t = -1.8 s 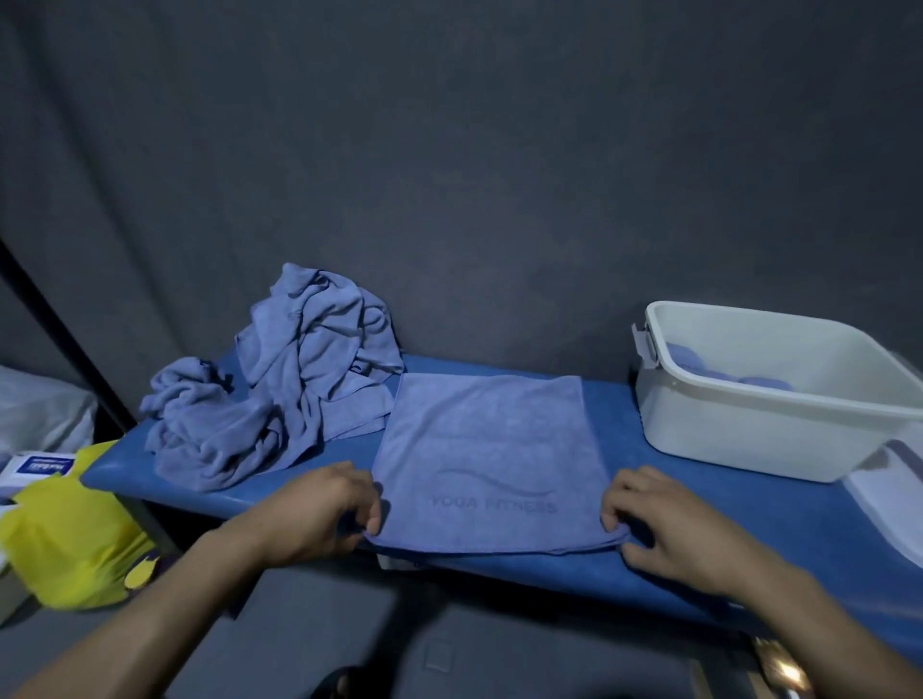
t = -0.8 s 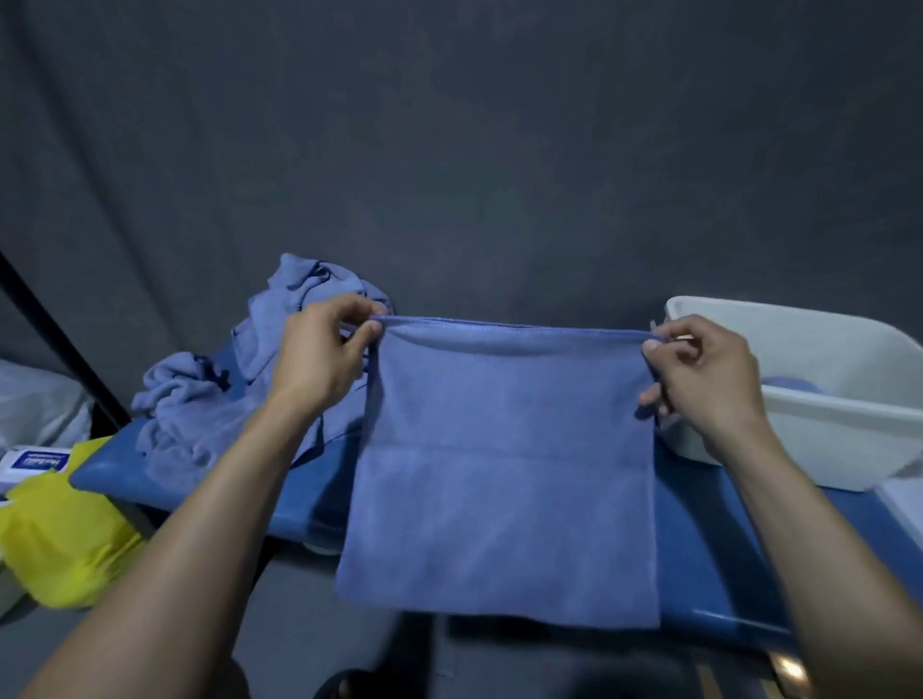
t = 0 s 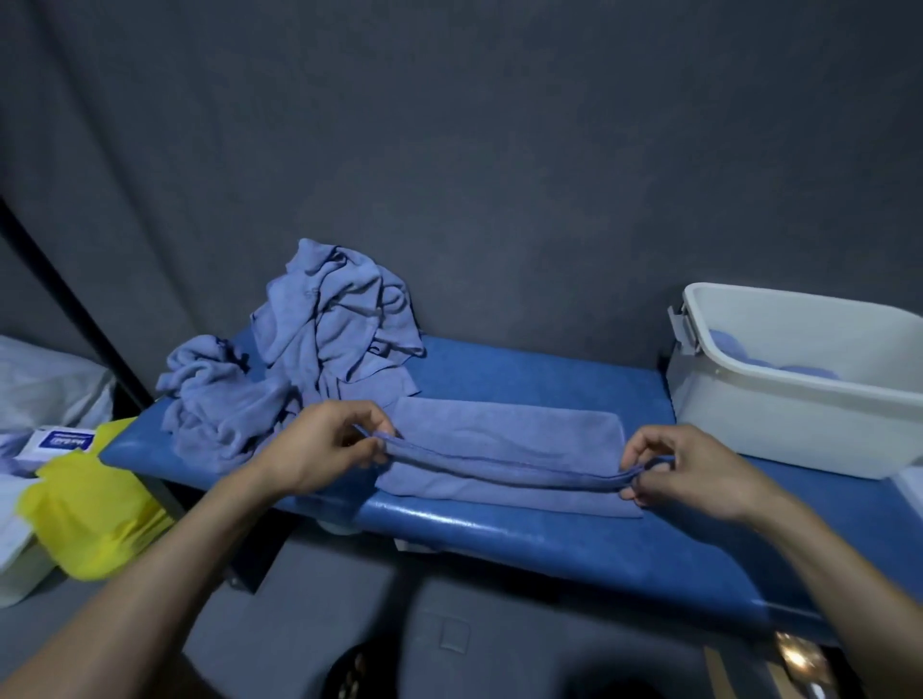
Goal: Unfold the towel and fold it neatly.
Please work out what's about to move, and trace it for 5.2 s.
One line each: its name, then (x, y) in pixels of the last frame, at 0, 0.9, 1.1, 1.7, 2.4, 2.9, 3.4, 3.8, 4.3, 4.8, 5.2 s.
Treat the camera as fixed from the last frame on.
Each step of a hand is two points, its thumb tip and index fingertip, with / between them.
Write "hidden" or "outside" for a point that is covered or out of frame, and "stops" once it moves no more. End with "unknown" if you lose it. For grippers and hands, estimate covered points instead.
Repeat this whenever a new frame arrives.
blue Yoga Fitness towel: (508, 454) (506, 458) (506, 458) (507, 459) (512, 490) (511, 501) (509, 485) (520, 486) (519, 425) (521, 427) (528, 432)
left hand: (379, 440)/(386, 444) (392, 476)/(396, 469) (382, 455)/(393, 449) (384, 500)/(391, 490) (385, 409)/(406, 418) (418, 443)/(406, 437) (409, 427)/(394, 430) (407, 458)/(402, 460) (448, 466)/(442, 491) (453, 455)/(442, 500) (489, 524)/(503, 472)
right hand: (641, 489)/(635, 477) (632, 505)/(633, 497) (637, 497)/(637, 492) (648, 523)/(639, 512) (635, 439)/(622, 441) (594, 451)/(613, 458) (601, 435)/(614, 441) (613, 427)/(613, 413) (489, 459)/(489, 414) (547, 537)/(520, 475) (557, 515)/(530, 480)

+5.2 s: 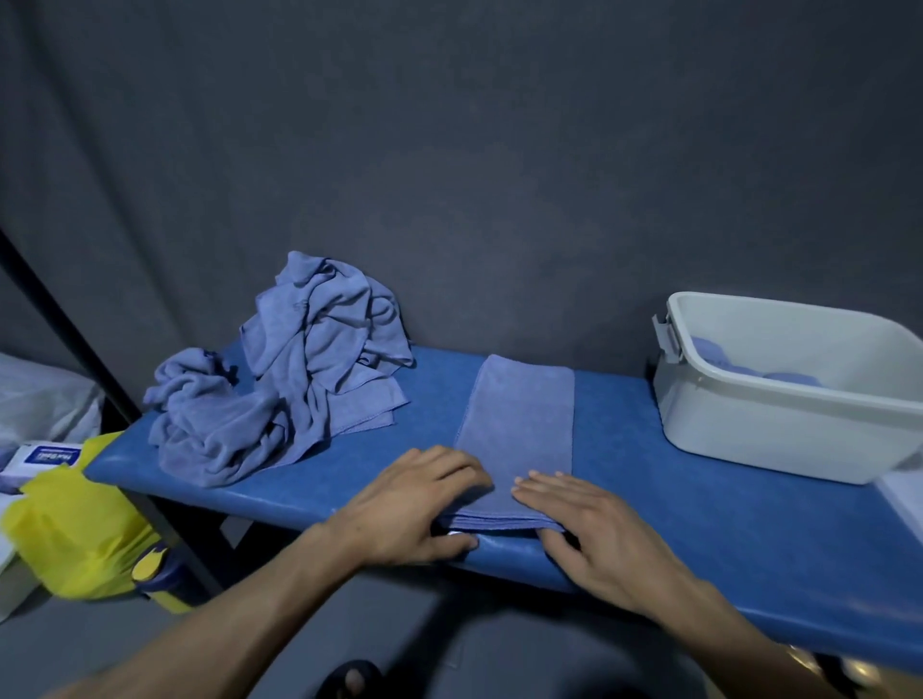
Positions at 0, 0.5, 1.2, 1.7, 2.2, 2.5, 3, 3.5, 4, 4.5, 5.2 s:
blue Yoga Fitness towel: (515, 441) (520, 448) (520, 441) (519, 438) (519, 435) (522, 432) (520, 449) (514, 449) (515, 442) (527, 455) (522, 446)
left hand: (476, 535)/(490, 482) (471, 512)/(476, 504) (472, 444)/(446, 468) (475, 444)/(463, 435) (468, 492)/(484, 453) (475, 462)/(476, 459) (476, 441)/(446, 472) (472, 445)/(470, 437) (477, 469)/(484, 438) (476, 434)/(452, 463) (473, 414)/(468, 431)
right hand: (544, 525)/(517, 490) (579, 533)/(567, 516) (577, 457)/(593, 485) (580, 462)/(576, 447) (561, 502)/(550, 467) (573, 475)/(562, 473) (571, 446)/(600, 473) (574, 456)/(564, 443) (572, 481)/(550, 444) (569, 447)/(577, 469) (557, 412)/(581, 444)

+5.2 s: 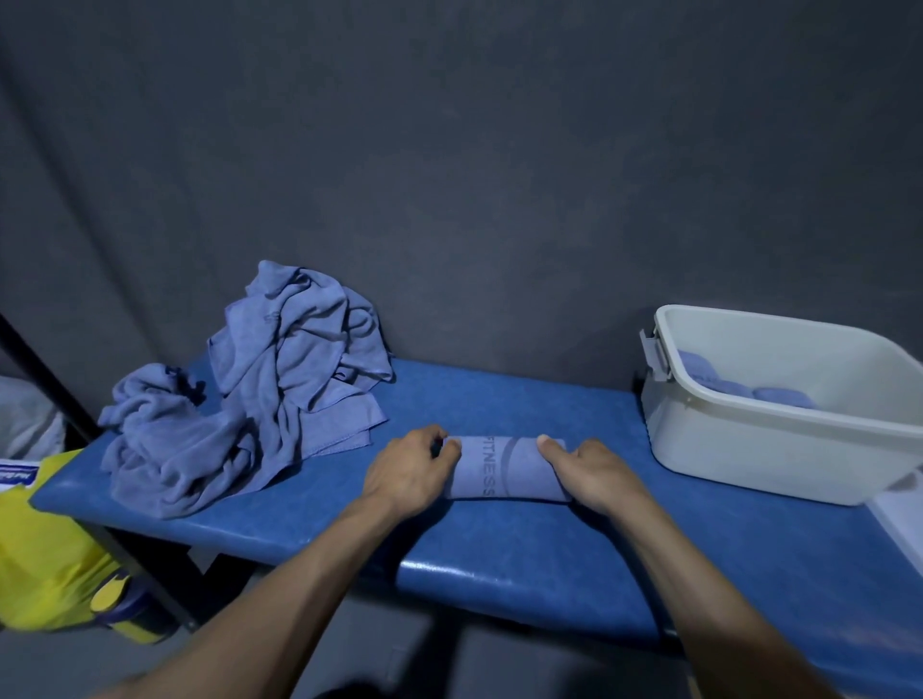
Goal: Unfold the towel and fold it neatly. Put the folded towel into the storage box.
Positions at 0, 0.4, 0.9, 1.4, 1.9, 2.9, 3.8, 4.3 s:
blue Yoga Fitness towel: (505, 468) (512, 480) (525, 491) (556, 475) (675, 479) (758, 396) stops
left hand: (454, 435)/(448, 452) (458, 458)/(446, 477) (515, 445)/(524, 475) (549, 442)/(556, 447) (679, 445)/(682, 429) (686, 365)/(686, 391) stops
right hand: (541, 432)/(567, 464) (540, 437)/(563, 458) (540, 430)/(534, 420) (588, 411)/(594, 424) (654, 473)/(671, 462) (764, 391)/(759, 415) (755, 388)/(754, 359) (779, 429)/(728, 379)

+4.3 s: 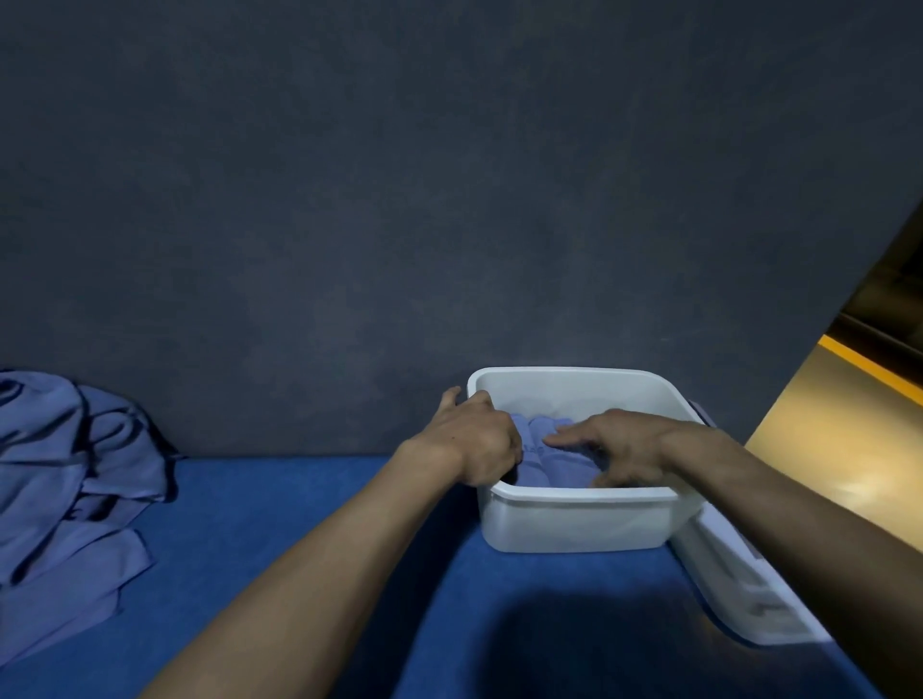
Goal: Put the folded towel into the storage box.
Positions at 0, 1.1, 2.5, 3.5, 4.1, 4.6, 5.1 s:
blue Yoga Fitness towel: outside outside outside outside (245, 674) outside outside
left hand: (502, 441)/(507, 464) (41, 579)/(57, 538) (141, 657)/(126, 646) (159, 579)/(167, 590) outside/(1, 587) (176, 600)/(131, 644) outside
right hand: (589, 490)/(545, 437) (161, 627)/(152, 555) (268, 524)/(256, 520) (289, 630)/(365, 599) (420, 493)/(415, 524) (245, 612)/(265, 645) (406, 537)/(416, 528)

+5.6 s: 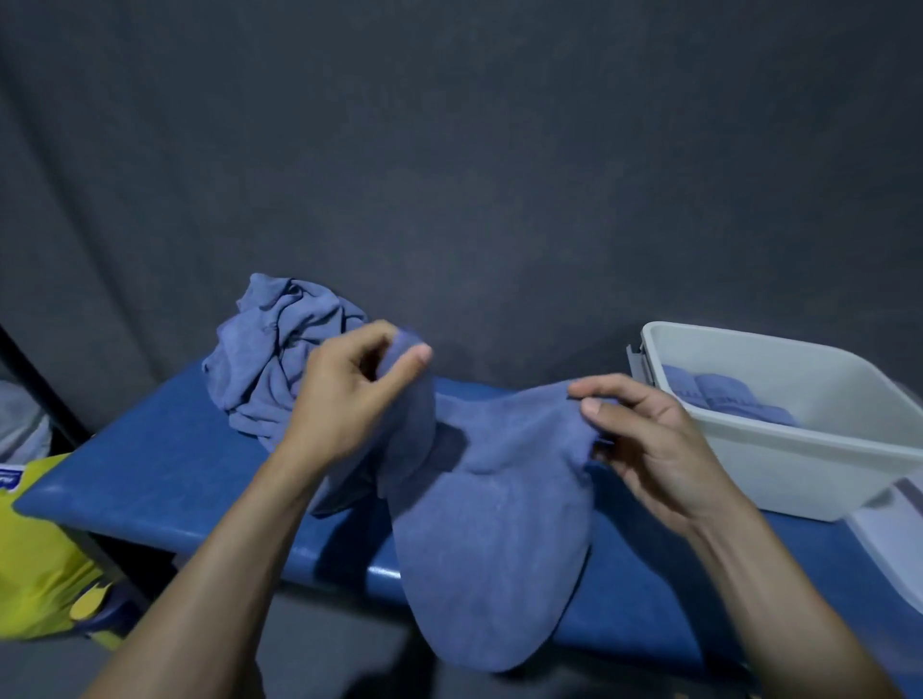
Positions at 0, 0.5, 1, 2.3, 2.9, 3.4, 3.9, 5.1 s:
blue Yoga Fitness towel: (476, 497) (460, 531) (468, 530) (513, 474) (469, 465) (479, 461) (459, 472) (494, 509)
left hand: (423, 346)/(393, 378) (464, 402)/(467, 424) (471, 417)/(486, 397) (382, 448)/(376, 448) (295, 373)/(295, 378) (296, 394)/(274, 371) (328, 351)/(323, 345) (385, 435)/(377, 449)
right hand: (580, 414)/(570, 392) (488, 419)/(491, 431) (489, 402)/(491, 402) (679, 320)/(689, 327) (660, 345)/(665, 355) (673, 349)/(670, 358) (622, 354)/(626, 366) (623, 480)/(629, 490)

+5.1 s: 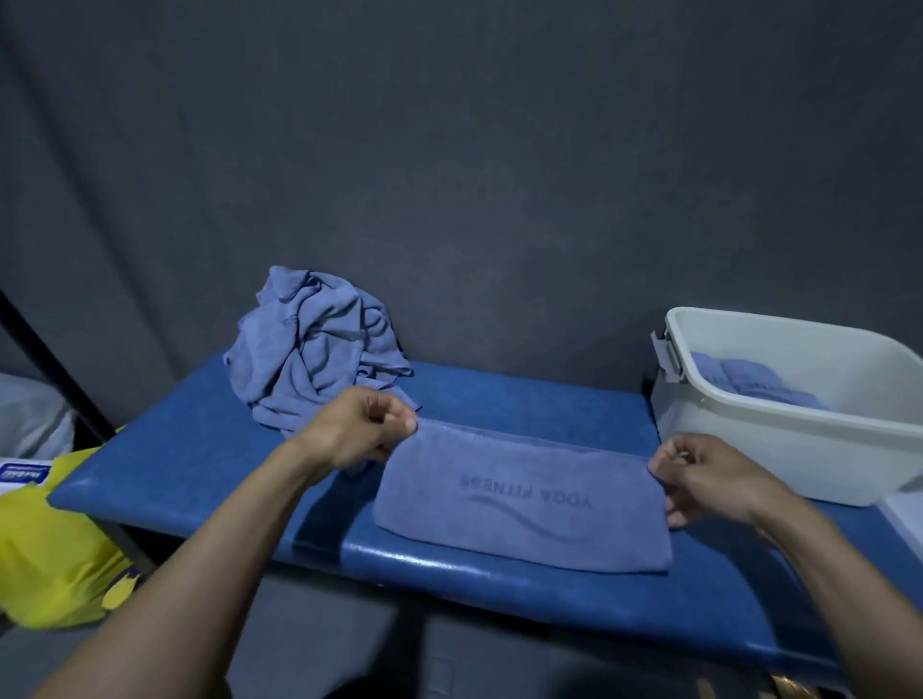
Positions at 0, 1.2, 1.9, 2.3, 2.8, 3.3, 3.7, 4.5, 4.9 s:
blue Yoga Fitness towel: (524, 497) (526, 489) (531, 486) (531, 488) (524, 488) (517, 481) (507, 483) (504, 489) (516, 481)
left hand: (413, 425)/(406, 439) (466, 421)/(471, 420) (489, 417)/(477, 425) (457, 405)/(458, 415) (447, 411)/(426, 422) (508, 408)/(487, 395) (472, 405)/(466, 399) (465, 408)/(467, 390) (459, 450)/(455, 446)
right hand: (653, 467)/(660, 477) (583, 454)/(588, 449) (574, 438)/(585, 449) (585, 444)/(600, 451) (624, 446)/(618, 452) (488, 409)/(486, 403) (479, 406)/(494, 398) (487, 415)/(496, 402) (512, 393)/(508, 389)

